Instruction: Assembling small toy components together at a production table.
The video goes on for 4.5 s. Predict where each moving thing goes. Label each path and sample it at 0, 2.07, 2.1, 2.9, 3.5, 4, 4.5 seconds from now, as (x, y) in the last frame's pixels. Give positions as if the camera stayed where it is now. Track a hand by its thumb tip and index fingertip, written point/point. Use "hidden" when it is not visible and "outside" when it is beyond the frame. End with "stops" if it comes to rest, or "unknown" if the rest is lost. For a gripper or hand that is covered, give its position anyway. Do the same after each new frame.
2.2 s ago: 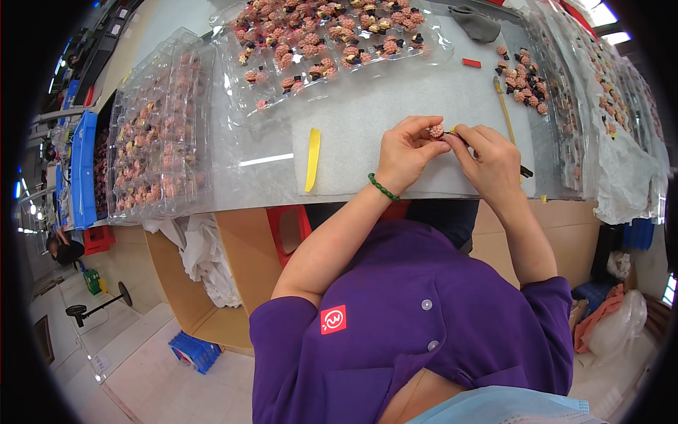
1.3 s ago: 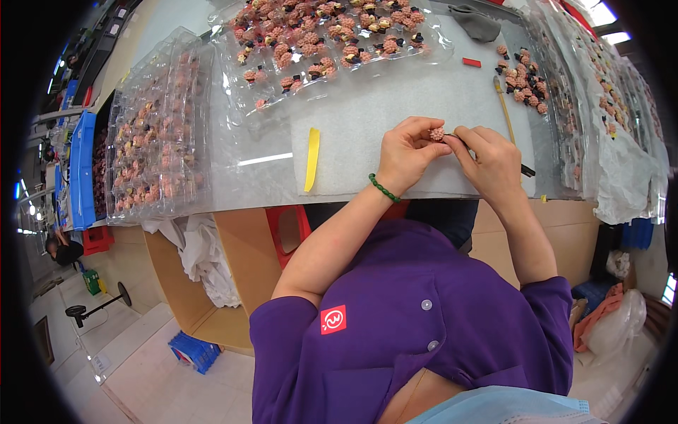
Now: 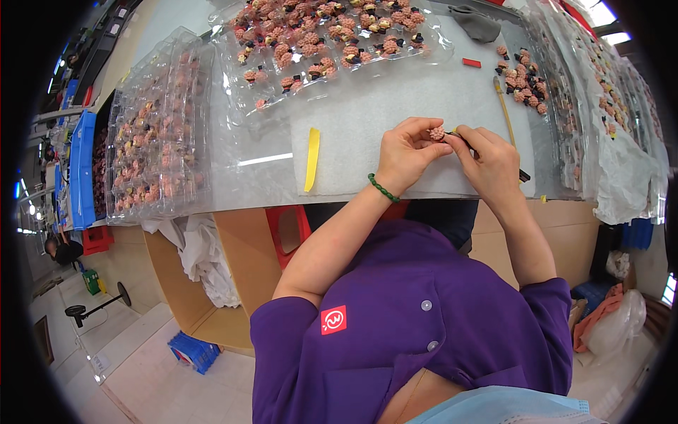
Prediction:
small pink and black toy figure: (436, 134) (434, 124) (434, 123) (437, 125) (436, 126) (433, 121) (430, 120)
black craft knife: (486, 155) (480, 127) stops
wooden brush with yellow end: (505, 112) (505, 112) (505, 112) (515, 142) (509, 144) (527, 143) (509, 148)
left hand: (446, 149)/(443, 123) (438, 139)/(434, 112) (439, 139)/(434, 112) (444, 140)/(437, 112) (442, 142)/(438, 114) (437, 138)/(434, 109) (434, 136)/(428, 104)
right hand: (454, 138)/(460, 133) (486, 109)/(489, 88) (490, 109)/(494, 87) (517, 117)/(513, 105) (473, 133)/(465, 125) (502, 116)/(503, 110) (504, 124)/(500, 107)

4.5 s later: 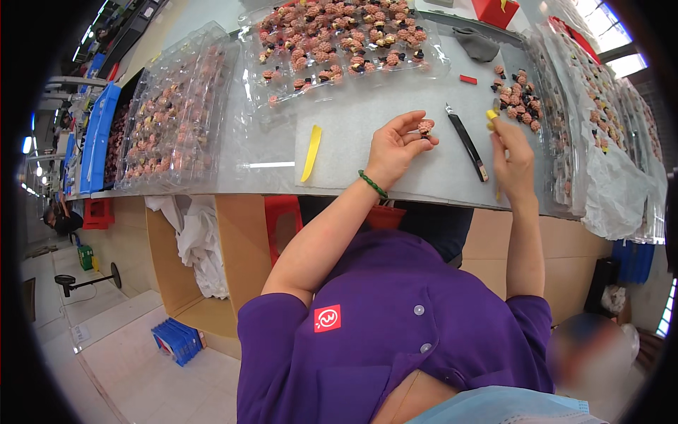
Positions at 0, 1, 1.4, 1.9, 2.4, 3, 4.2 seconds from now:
wooden brush with yellow end: (497, 157) (498, 148) (499, 143) (495, 141) (504, 122) (507, 137) (521, 126)
right hand: (495, 136)/(491, 119) (439, 157)/(439, 147) (496, 139)/(500, 124) (506, 127)/(504, 111) (466, 123)/(460, 123) (460, 130)/(458, 128) (462, 139)/(464, 120)

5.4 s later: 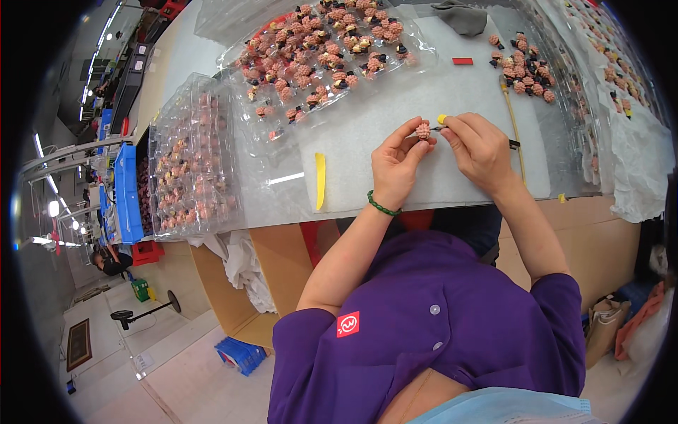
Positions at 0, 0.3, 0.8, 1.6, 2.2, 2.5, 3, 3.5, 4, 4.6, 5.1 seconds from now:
right hand: (446, 131)/(449, 120) (440, 140)/(444, 126) (440, 141)/(446, 128) (442, 147)/(448, 139) (441, 145)/(448, 136) (441, 144)/(449, 136) (441, 144)/(449, 136) (441, 144)/(449, 136) (441, 144)/(450, 136) (441, 143)/(450, 136) (443, 139)/(450, 131)

